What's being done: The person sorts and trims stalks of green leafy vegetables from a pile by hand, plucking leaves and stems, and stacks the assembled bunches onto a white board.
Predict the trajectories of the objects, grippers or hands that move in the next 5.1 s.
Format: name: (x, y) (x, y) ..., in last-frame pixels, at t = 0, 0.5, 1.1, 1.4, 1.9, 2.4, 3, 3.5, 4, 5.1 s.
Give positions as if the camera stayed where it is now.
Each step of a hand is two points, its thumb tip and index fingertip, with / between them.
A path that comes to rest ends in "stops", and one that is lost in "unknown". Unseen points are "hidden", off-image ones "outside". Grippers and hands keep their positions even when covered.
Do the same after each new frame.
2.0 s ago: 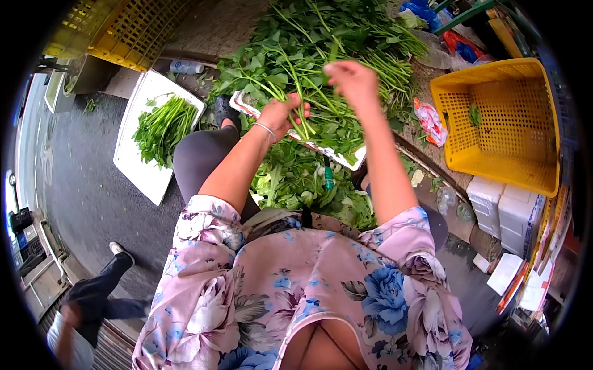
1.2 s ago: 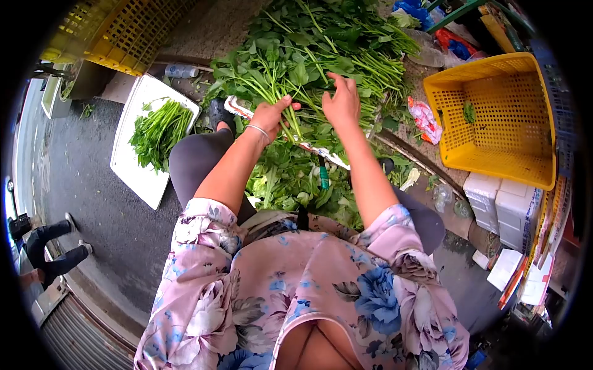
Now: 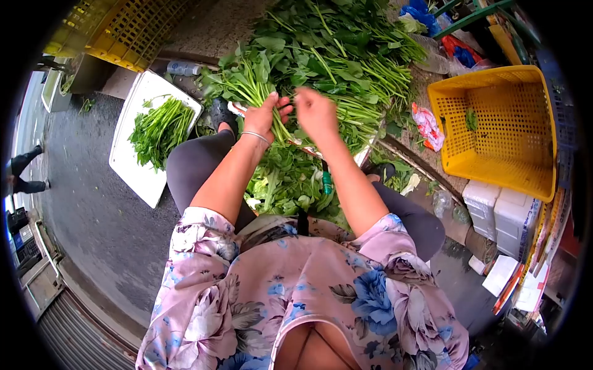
bunch of leafy green stalks: (257, 92) (258, 94) (271, 92) (246, 83) (285, 100) (296, 103) (301, 105) (300, 103) (305, 107) (302, 110)
left hand: (276, 91)/(279, 97) (280, 90)/(283, 93) (296, 103)/(293, 103) (280, 93)/(275, 87) (310, 107)/(313, 109) (324, 118)/(323, 118) (324, 118)/(325, 119) (324, 120)/(321, 117) (328, 122)/(322, 122) (329, 118)/(326, 119)
right hand: (298, 98)/(298, 92) (297, 133)/(298, 130) (308, 122)/(306, 131) (358, 108)/(360, 104) (339, 126)/(343, 122) (363, 131)/(363, 132) (406, 110)/(411, 107) (350, 136)/(351, 139) (330, 144)/(330, 152) (369, 118)/(372, 113)

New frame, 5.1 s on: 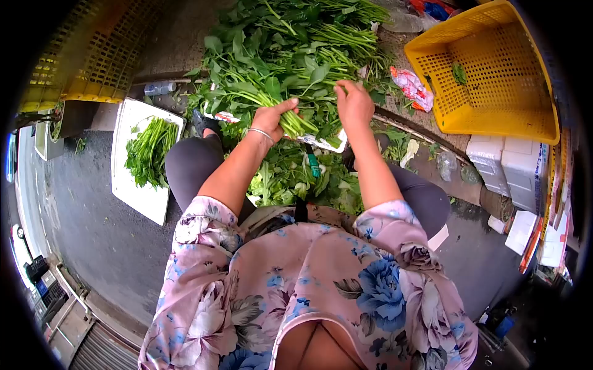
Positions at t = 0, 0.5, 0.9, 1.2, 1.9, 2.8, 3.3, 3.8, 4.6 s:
bunch of leafy green stalks: (266, 99) (272, 100) (264, 104) (254, 115) (249, 140) (244, 130) (245, 125) (254, 123) (214, 111)
left hand: (294, 99)/(293, 102) (300, 106)/(299, 107) (285, 117)/(287, 115) (274, 132)/(272, 132) (274, 146)/(277, 149) (271, 138)/(268, 143) (270, 136)/(270, 134) (274, 135)/(274, 133) (233, 106)/(239, 104)
right hand: (337, 89)/(339, 84) (306, 130)/(307, 122) (320, 109)/(323, 106) (301, 124)/(305, 124) (292, 138)/(293, 139) (305, 96)/(305, 90) (281, 144)/(285, 142) (277, 148)/(280, 153) (281, 31)/(288, 33)

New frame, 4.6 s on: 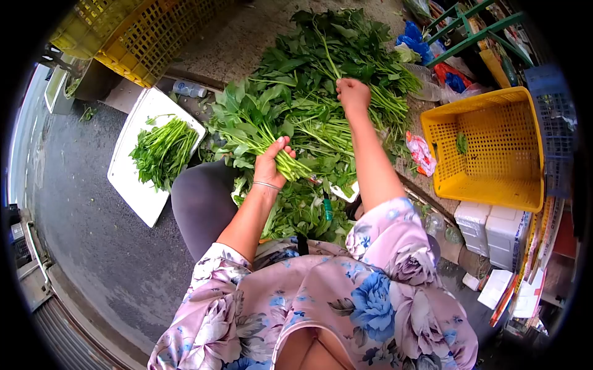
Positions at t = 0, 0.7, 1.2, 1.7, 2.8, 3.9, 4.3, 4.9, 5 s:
bunch of leafy green stalks: (259, 137) (283, 138) (266, 132) (281, 140) (281, 146) (267, 144) (282, 150) (289, 152) (290, 152)
left hand: (280, 139)/(284, 138) (307, 155)/(307, 152) (294, 145)/(297, 139) (309, 151)/(313, 148) (309, 153)/(308, 153) (303, 162)/(290, 162) (302, 166)/(304, 164) (310, 165)/(309, 165) (310, 166)/(309, 167)
right hand: (336, 81)/(339, 84) (329, 178)/(325, 183) (397, 109)/(399, 101) (365, 161)/(356, 158) (320, 169)/(321, 164) (314, 178)/(316, 169) (313, 183)/(312, 174) (309, 182)/(308, 178) (307, 185)/(304, 181)

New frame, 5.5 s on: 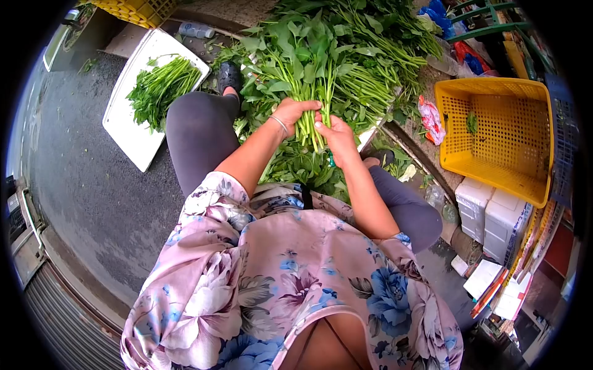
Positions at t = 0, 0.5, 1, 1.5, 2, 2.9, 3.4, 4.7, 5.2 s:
bunch of leafy green stalks: (301, 87) (299, 89) (303, 88) (301, 86) (306, 82) (280, 56) (290, 61) (313, 79) (315, 80)
left hand: (319, 103)/(319, 106) (319, 108)/(315, 109) (322, 103)/(319, 107) (318, 107)/(316, 107) (318, 101)/(320, 103) (296, 71)/(305, 65) (311, 77)/(309, 67) (326, 87)/(333, 88) (330, 96)/(333, 93)
right hand: (316, 123)/(314, 119) (312, 127)/(311, 124) (315, 125)/(315, 122) (314, 129)/(318, 120) (322, 100)/(322, 101) (418, 77)/(419, 60) (410, 81)/(411, 75) (344, 119)/(338, 121) (340, 117)/(349, 94)

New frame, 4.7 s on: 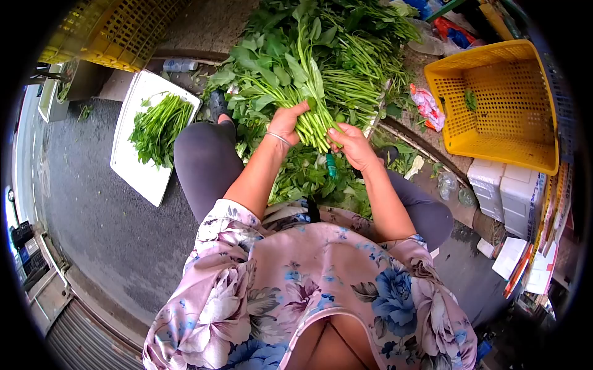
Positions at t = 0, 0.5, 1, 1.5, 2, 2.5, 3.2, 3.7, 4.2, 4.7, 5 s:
bunch of leafy green stalks: (292, 95) (294, 96) (288, 95) (288, 96) (289, 95) (292, 98) (277, 85) (275, 85) (282, 90) (293, 85) (295, 87)
left hand: (306, 100)/(314, 99) (311, 109)/(314, 105) (312, 106)/(308, 99) (305, 107)/(298, 99) (306, 106)/(305, 101) (305, 100)/(310, 104) (289, 94)/(292, 95) (290, 97)/(291, 97) (302, 101)/(309, 100) (312, 117)/(323, 101) (311, 120)/(326, 107)
right hand: (330, 129)/(324, 132) (323, 128)/(332, 102) (323, 86)/(322, 83) (307, 101)/(312, 81) (315, 86)/(319, 87) (321, 102)/(324, 99) (342, 172)/(346, 162) (329, 145)/(328, 153) (317, 132)/(322, 124) (326, 117)/(315, 119) (333, 116)/(317, 124)

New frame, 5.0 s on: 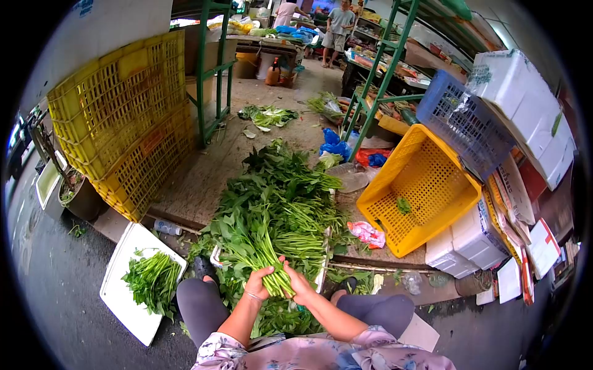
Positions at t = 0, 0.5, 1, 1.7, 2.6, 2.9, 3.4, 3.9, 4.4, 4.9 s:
bunch of leafy green stalks: (259, 250) (260, 250) (262, 253) (264, 251) (272, 258) (270, 256) (268, 258) (270, 244) (304, 241) (312, 246)
small knife with green handle: hidden hidden hidden hidden hidden (301, 302) (295, 303) (305, 302) (329, 276) (333, 273)
left hand: (273, 269)/(282, 259) (275, 270)/(276, 258) (287, 275)/(291, 266) (283, 267)/(287, 259) (291, 276)/(293, 270) (287, 276)/(289, 270) (285, 278)/(287, 277) (288, 258)/(290, 253) (319, 236)/(323, 235) (329, 243)/(333, 243)
right hand: (287, 264)/(278, 272) (286, 271)/(280, 286) (316, 274)/(296, 274) (309, 275)/(294, 272) (308, 271)/(295, 274) (305, 287)/(315, 288) (290, 301)/(291, 310) (301, 299)/(301, 304) (325, 279)/(324, 284) (328, 278)/(330, 279)

